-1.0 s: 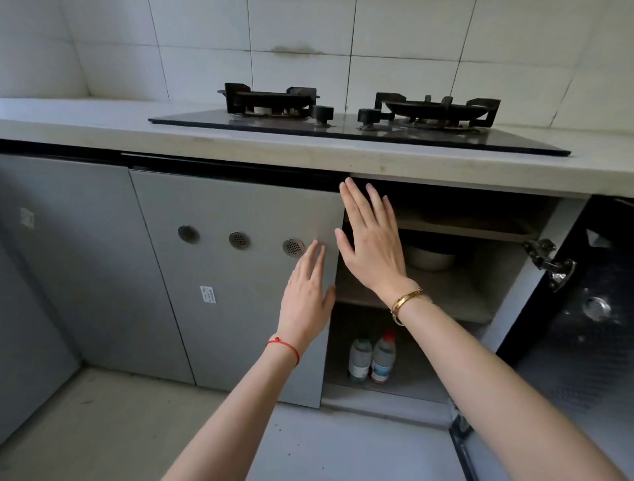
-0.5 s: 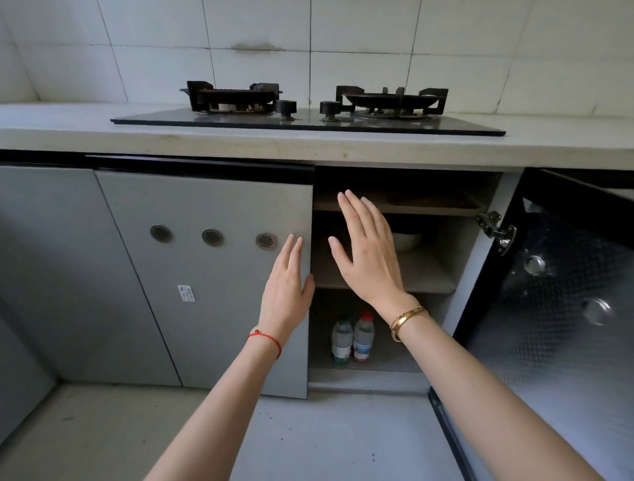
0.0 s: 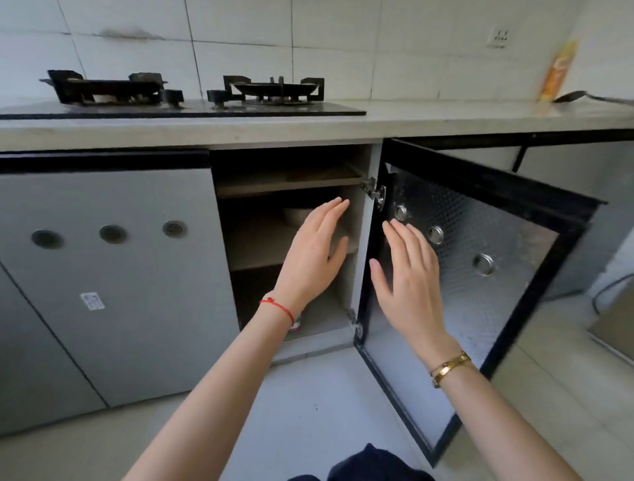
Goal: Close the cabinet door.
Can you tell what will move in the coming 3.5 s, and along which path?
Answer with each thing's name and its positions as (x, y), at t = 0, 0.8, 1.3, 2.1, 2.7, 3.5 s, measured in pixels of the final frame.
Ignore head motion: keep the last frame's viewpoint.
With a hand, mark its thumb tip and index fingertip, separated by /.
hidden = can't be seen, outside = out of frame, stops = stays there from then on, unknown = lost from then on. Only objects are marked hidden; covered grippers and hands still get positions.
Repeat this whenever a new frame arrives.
grey cabinet door with black trim and round vents: (456, 288) (452, 295) (418, 310) (325, 279) (316, 246) (313, 242)
left hand: (344, 237)/(344, 201) (493, 203)/(521, 173) (431, 216)/(441, 180) (257, 276)/(239, 237) (222, 242)/(213, 206) (212, 234)/(203, 202)
right hand: (377, 258)/(390, 225) (526, 281)/(574, 253) (456, 300)/(475, 254) (261, 254)/(260, 211) (230, 219)/(228, 182) (229, 211)/(226, 175)

